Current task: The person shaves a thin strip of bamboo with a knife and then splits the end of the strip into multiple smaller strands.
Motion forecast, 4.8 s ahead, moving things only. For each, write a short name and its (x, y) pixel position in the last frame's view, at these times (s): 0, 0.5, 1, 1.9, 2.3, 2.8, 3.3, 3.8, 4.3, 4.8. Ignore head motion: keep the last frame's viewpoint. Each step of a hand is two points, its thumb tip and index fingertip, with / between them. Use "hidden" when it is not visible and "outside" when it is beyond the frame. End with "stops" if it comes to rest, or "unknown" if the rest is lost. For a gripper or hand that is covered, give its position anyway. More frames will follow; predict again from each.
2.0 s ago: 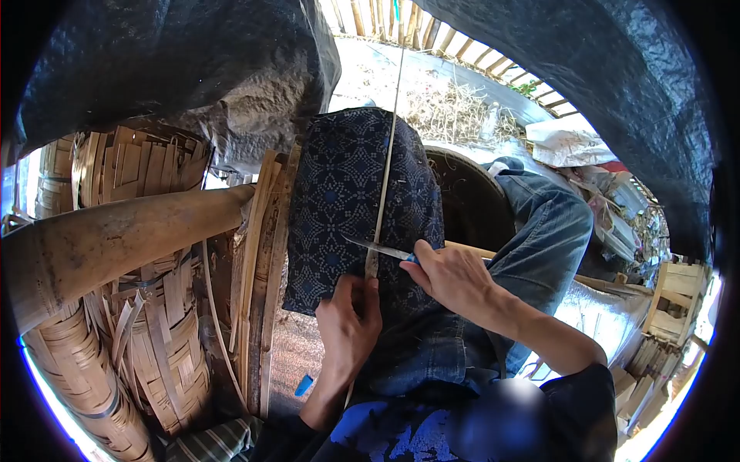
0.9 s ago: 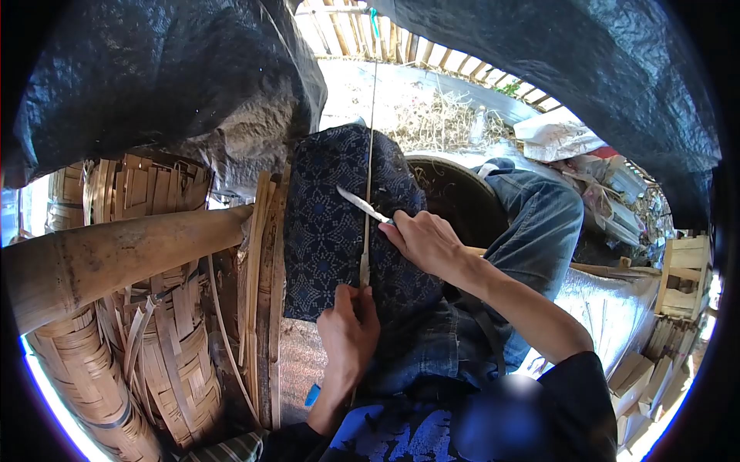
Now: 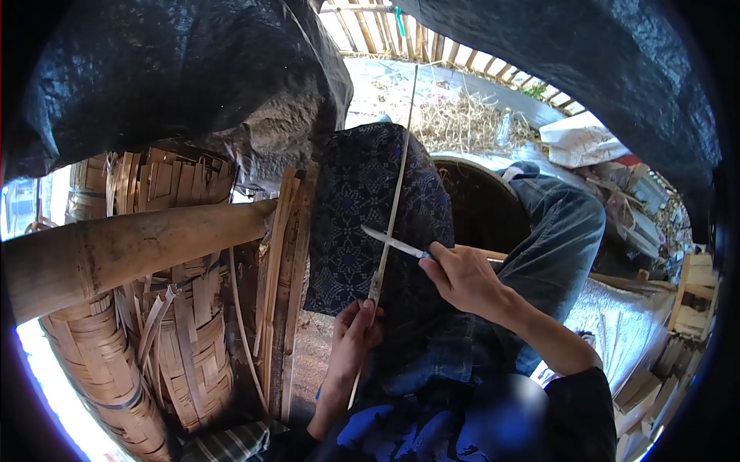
thin bamboo strip: (386, 245) (379, 255) (371, 263) (367, 251) (380, 269) (382, 246) (377, 248) (378, 255) (386, 265) (380, 248)
blue-handled knife: (412, 251) (390, 225) (390, 221) (390, 214) (402, 228) (418, 245) (399, 244) (406, 221) (412, 199) (400, 214)
left hand: (367, 301)/(378, 314) (361, 317)/(374, 326) (355, 327)/(368, 340) (347, 319)/(360, 326) (359, 335)/(371, 345) (378, 309)/(387, 319) (377, 316)/(386, 325) (376, 321)/(379, 328) (386, 331)/(380, 329) (377, 313)/(381, 319)
right hand: (421, 258)/(440, 259) (396, 236)/(420, 244) (461, 128)/(463, 148) (395, 224)/(420, 232) (427, 126)/(434, 148) (426, 254)/(444, 261) (405, 250)/(429, 255) (428, 154)/(435, 177) (415, 207)/(432, 221) (411, 220)/(431, 233)

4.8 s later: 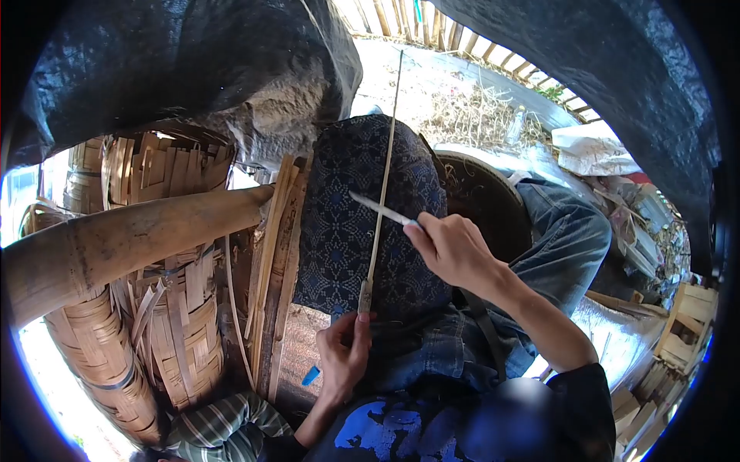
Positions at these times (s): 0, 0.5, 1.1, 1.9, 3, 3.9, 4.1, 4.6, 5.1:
thin bamboo strip: (375, 249) (374, 252) (377, 250) (377, 254) (377, 252) (380, 244) (381, 244) (382, 275) (385, 262)
blue-handled knife: (399, 217) (388, 211) (401, 208) (407, 182) hidden (400, 230) (399, 241) (423, 148) (414, 237)
left hand: (366, 316)/(370, 321) (369, 327)/(365, 327) (349, 312)/(367, 323) (360, 317)/(374, 328) (350, 313)/(366, 323) (366, 313)/(369, 318) (371, 312)/(368, 315) (371, 344)/(368, 349) (374, 331)/(370, 329)
right hand: (409, 225)/(429, 239) (391, 216)/(416, 229) (411, 215)/(428, 230) (417, 190)/(428, 212) (423, 191)/(433, 215) (410, 238)/(429, 250) (404, 252)/(427, 263) (425, 156)/(436, 181) (414, 244)/(434, 254)

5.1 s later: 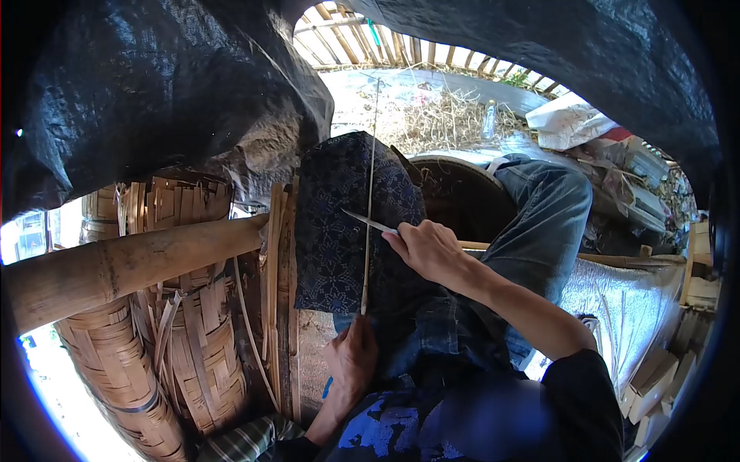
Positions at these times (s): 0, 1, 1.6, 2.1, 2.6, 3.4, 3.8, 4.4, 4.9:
thin bamboo strip: (367, 256) (356, 238) (358, 265) (358, 255) (359, 236) (367, 241) (362, 256) (373, 241) (361, 246)
blue-handled knife: (386, 229) (366, 215) (370, 215) (374, 215) (370, 202) (369, 217) (376, 228) (386, 246) (383, 241)
left hand: (367, 321)/(364, 320) (351, 297)/(367, 301) (347, 326)/(366, 330) (338, 314)/(351, 313) (350, 290)/(368, 299) (365, 300)/(376, 305) (358, 319)/(371, 326) (375, 304)/(372, 307) (352, 303)/(367, 312)
right hand: (386, 234)/(409, 242) (371, 222)/(399, 233) (390, 138)/(403, 163) (380, 219)/(405, 231) (379, 207)/(401, 217) (373, 230)/(399, 236) (406, 144)/(415, 160) (390, 254)/(415, 262) (389, 181)/(406, 202)

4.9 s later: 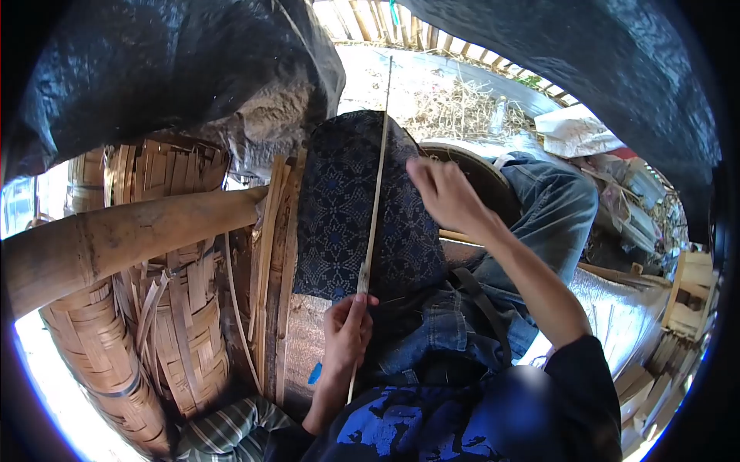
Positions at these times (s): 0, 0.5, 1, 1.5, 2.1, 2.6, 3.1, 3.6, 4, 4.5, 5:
thin bamboo strip: (372, 232) (363, 234) (365, 250) (372, 238) (376, 238) stops
blue-handled knife: (395, 229) (392, 224) (409, 171) (422, 125) (411, 215) (412, 194) (406, 205) (414, 211) (409, 202) (406, 243) (409, 204)
left hand: (358, 293)/(373, 303) (346, 288)/(363, 297) (348, 312)/(365, 325) (360, 303)/(364, 310) (367, 301)/(362, 306) (370, 300)/(366, 304) (371, 296)/(365, 302) (373, 294)/(367, 302) (372, 294)/(366, 297) (373, 294)/(367, 298) (376, 300)/(372, 307)
right hand: (411, 167)/(424, 191) (395, 232)/(420, 238) (420, 125)/(427, 142) (429, 121)/(436, 141) (416, 203)/(445, 226) (421, 186)/(436, 201) (416, 195)/(427, 200) (422, 209)/(446, 226) (420, 202)/(435, 214) (420, 243)/(433, 247) (418, 211)/(442, 216)

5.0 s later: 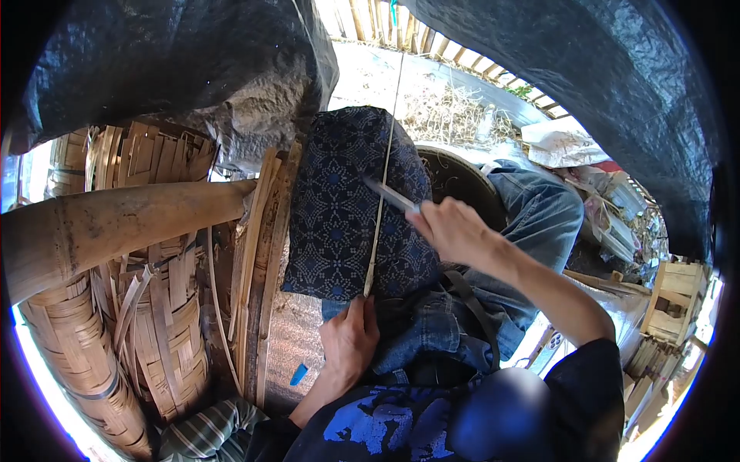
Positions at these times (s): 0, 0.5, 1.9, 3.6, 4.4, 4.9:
blue-handled knife: (405, 204) (399, 255) (407, 241) (437, 230) (406, 191) (400, 267)
right hand: (414, 212)/(437, 218) (408, 266)/(432, 268) (420, 230)/(434, 251) (444, 241)/(450, 270) (414, 218)/(431, 221) (411, 279)/(429, 283)

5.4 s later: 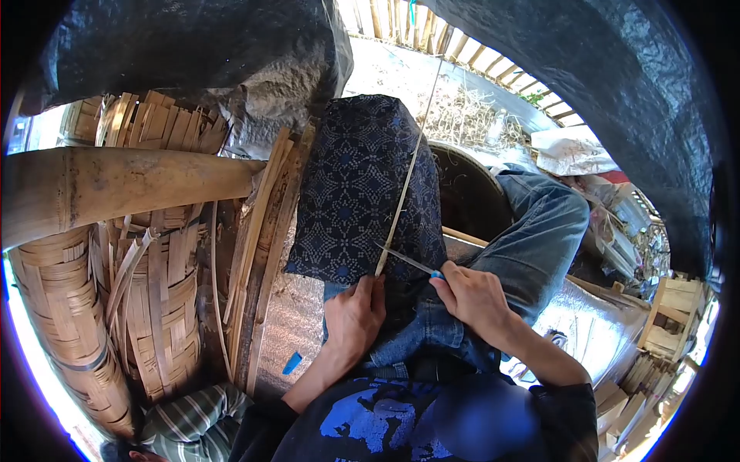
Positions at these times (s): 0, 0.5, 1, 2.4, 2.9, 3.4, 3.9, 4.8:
thin bamboo strip: (395, 221) (393, 222) (396, 223) (395, 220) (396, 220) (375, 190) (311, 181) (241, 192)
blue-handled knife: (424, 268) (421, 250) (455, 170) (419, 255) (429, 234) (458, 177) (444, 205) (340, 225)
left hand: (379, 281)/(372, 288) (379, 284)/(373, 289) (382, 284)/(376, 291) (382, 282)/(375, 289) (379, 281)/(374, 287) (349, 250)/(367, 266) (298, 252)/(293, 235) (243, 304)/(261, 304)
right hand: (433, 280)/(452, 279) (425, 264)/(444, 264) (454, 195)/(472, 203) (430, 239)/(436, 266) (430, 248)/(442, 243) (463, 195)/(467, 199) (447, 221)/(449, 228) (362, 199)/(383, 196)

